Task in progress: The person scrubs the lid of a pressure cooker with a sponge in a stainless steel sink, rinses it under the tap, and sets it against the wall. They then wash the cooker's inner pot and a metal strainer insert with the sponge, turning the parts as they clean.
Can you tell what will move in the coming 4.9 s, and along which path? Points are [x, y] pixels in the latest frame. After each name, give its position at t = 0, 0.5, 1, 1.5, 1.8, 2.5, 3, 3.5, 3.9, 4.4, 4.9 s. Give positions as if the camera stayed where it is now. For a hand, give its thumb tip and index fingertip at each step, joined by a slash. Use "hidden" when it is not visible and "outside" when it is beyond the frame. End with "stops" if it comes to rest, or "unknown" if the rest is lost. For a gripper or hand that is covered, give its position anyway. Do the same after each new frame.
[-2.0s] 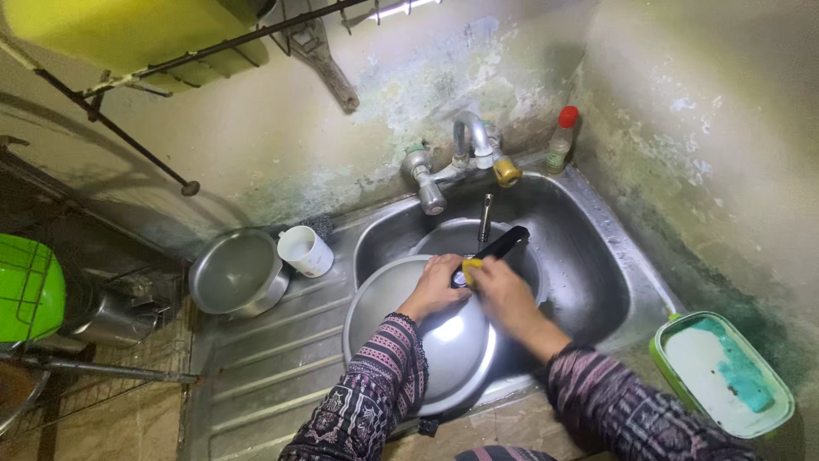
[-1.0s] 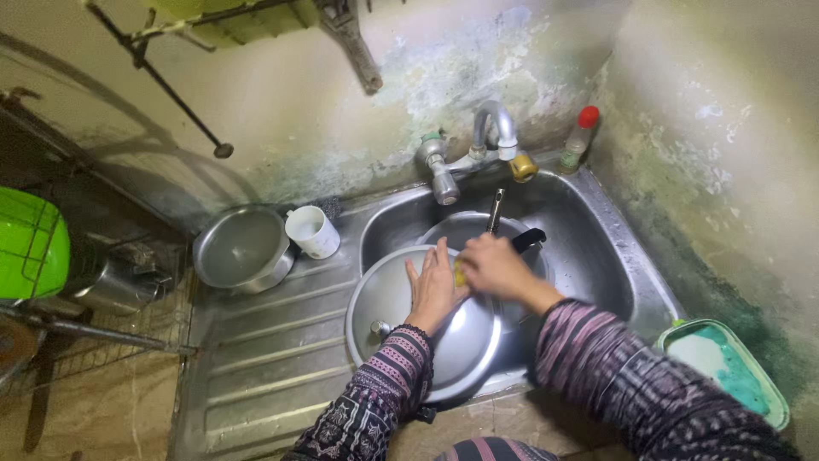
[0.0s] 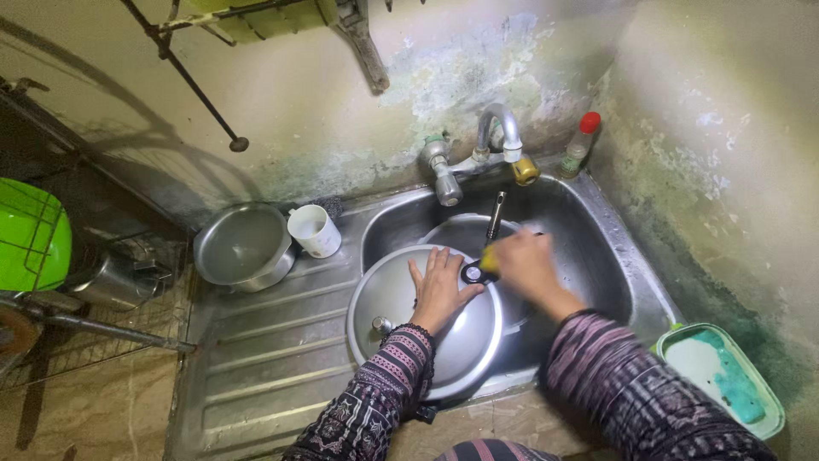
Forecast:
yellow sponge: [489, 260] [486, 268] [502, 261] [523, 248] [464, 271] [507, 258] [498, 260] [459, 280] [464, 276] [472, 262] [475, 271]
right hand: [499, 258]/[497, 252] [499, 276]/[489, 254] [514, 262]/[505, 248] [532, 250]/[519, 235] [485, 289]/[474, 267] [512, 258]/[506, 244] [498, 261]/[497, 256] [472, 290]/[462, 276] [468, 293]/[459, 276] [481, 282]/[471, 266] [483, 295]/[473, 276]

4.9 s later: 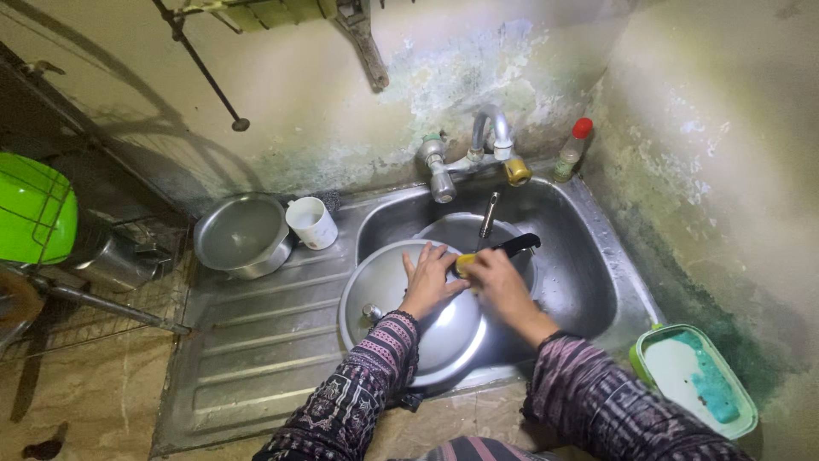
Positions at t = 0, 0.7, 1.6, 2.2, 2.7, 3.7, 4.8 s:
yellow sponge: [466, 264] [520, 244] [498, 250] [495, 253] [491, 259] [522, 249] hidden
right hand: [473, 287]/[463, 268] [520, 239]/[518, 236] [507, 245]/[509, 244] [498, 255]/[501, 251] [497, 265]/[495, 260] [526, 251]/[525, 248] [501, 245]/[491, 237]

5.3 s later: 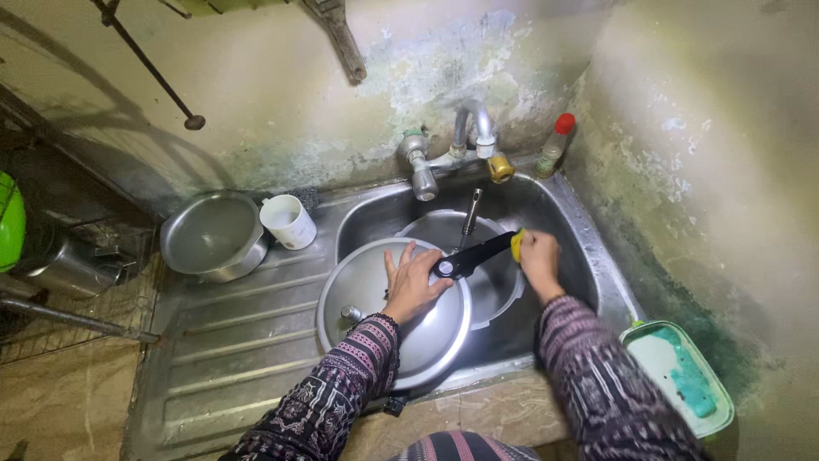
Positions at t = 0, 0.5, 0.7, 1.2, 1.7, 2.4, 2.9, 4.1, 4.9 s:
pressure cooker lid with black handle: [394, 314] [391, 310] [390, 307] [390, 305] [394, 314] [410, 295] [444, 279] [430, 278] [444, 277]
yellow sponge: [517, 246] [476, 273] [530, 279] [644, 350] [650, 371] stops
left hand: [450, 284]/[441, 257] [447, 281]/[439, 254] [449, 279]/[439, 252] [448, 279]/[440, 252] [412, 300]/[407, 273] [377, 298]/[363, 293] [402, 270]/[399, 265] [411, 264]/[412, 255] [434, 271]/[433, 251]
right hand: [521, 231]/[521, 235] [485, 262]/[490, 260] [538, 270]/[547, 262] [641, 351]/[655, 343] [471, 263]/[481, 264] [497, 242]/[484, 255] [533, 244]/[522, 255] [422, 185]/[438, 189] [454, 201]/[455, 211]

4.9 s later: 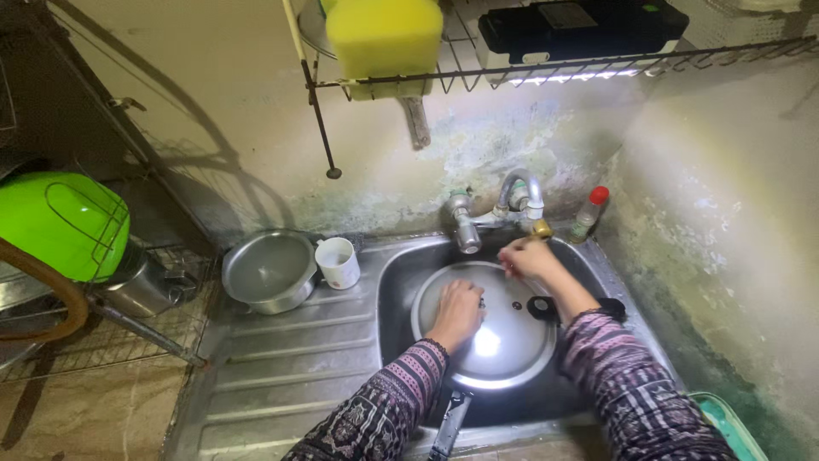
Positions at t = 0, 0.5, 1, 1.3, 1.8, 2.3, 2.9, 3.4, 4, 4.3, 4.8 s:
pressure cooker lid with black handle: [484, 324] [484, 324] [484, 324] [484, 324] [489, 318] [505, 321] [520, 324] [515, 295] [534, 303] [502, 286] [487, 284]
left hand: [483, 313]/[482, 294] [490, 284]/[499, 284] [472, 297]/[481, 291] [457, 290]/[462, 288] [440, 309]/[424, 297] [448, 312]/[434, 295] [468, 320]/[444, 295] [458, 292]/[444, 268] [460, 300]/[459, 288] [423, 274]/[431, 273] [412, 267]/[415, 263]
right hand: [500, 250]/[499, 260] [507, 244]/[496, 240] [502, 262]/[490, 272] [512, 259]/[502, 264] [522, 285]/[541, 286] [539, 280]/[572, 285] [557, 281]/[586, 294] [564, 264]/[583, 273] [571, 257]/[595, 259] [552, 250]/[571, 248] [537, 248]/[552, 248]

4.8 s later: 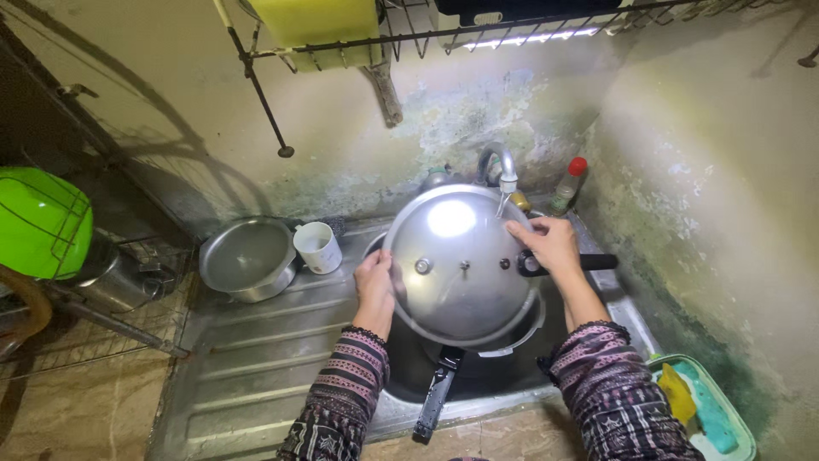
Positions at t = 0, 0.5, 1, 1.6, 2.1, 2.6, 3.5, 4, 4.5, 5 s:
pressure cooker lid with black handle: [462, 265] [505, 272] [438, 260] [396, 265] [384, 260] [365, 263] [381, 276] [378, 283] [353, 280] [349, 270]
left hand: [388, 252]/[391, 248] [426, 264]/[433, 264] [368, 246]/[372, 249] [325, 252]/[333, 251] [312, 249]/[318, 251] [288, 256]/[292, 257] [303, 268]/[304, 254] [316, 291]/[314, 284] [278, 284]/[277, 256] [263, 271]/[258, 242]
right hand: [508, 227]/[525, 226] [541, 225]/[569, 219] [494, 224]/[505, 221] [478, 228]/[477, 229] [473, 233]/[466, 232] [506, 220]/[508, 222] [498, 245]/[492, 238] [493, 233]/[485, 234] [474, 249]/[465, 255] [479, 244]/[471, 249]

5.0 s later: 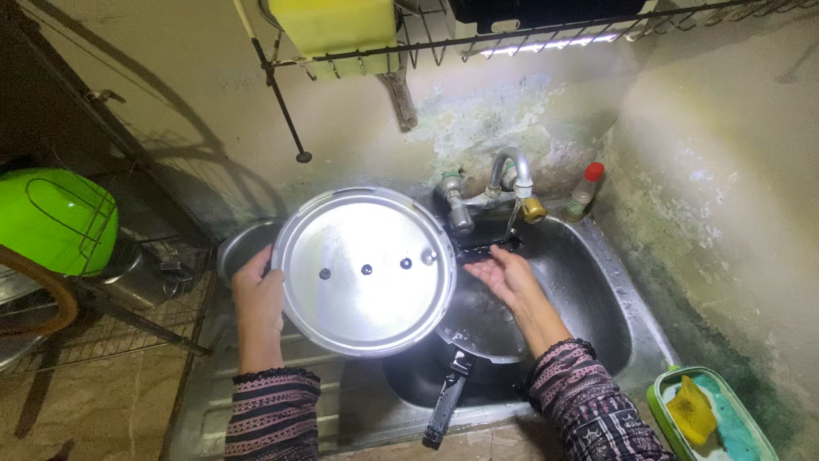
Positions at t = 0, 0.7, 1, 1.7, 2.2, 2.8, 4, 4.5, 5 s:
pressure cooker lid with black handle: [363, 270] [390, 268] [390, 277] [477, 294] [483, 318] [471, 300] [463, 294] [478, 287] [473, 302]
left hand: [280, 270]/[276, 241] [307, 269]/[300, 245] [316, 284]/[314, 262] [401, 289]/[408, 290] [415, 300]/[411, 307] [401, 279]/[409, 291] [383, 274]/[395, 277] [405, 259]/[414, 260] [408, 284]/[406, 272]
right hand: [494, 247]/[486, 252] [537, 237]/[544, 234] [522, 236]/[530, 230] [604, 237]/[611, 233] [585, 282]/[595, 281] [575, 265]/[592, 262] [563, 262]/[577, 256] [565, 265]/[577, 265] [570, 280]/[584, 282]

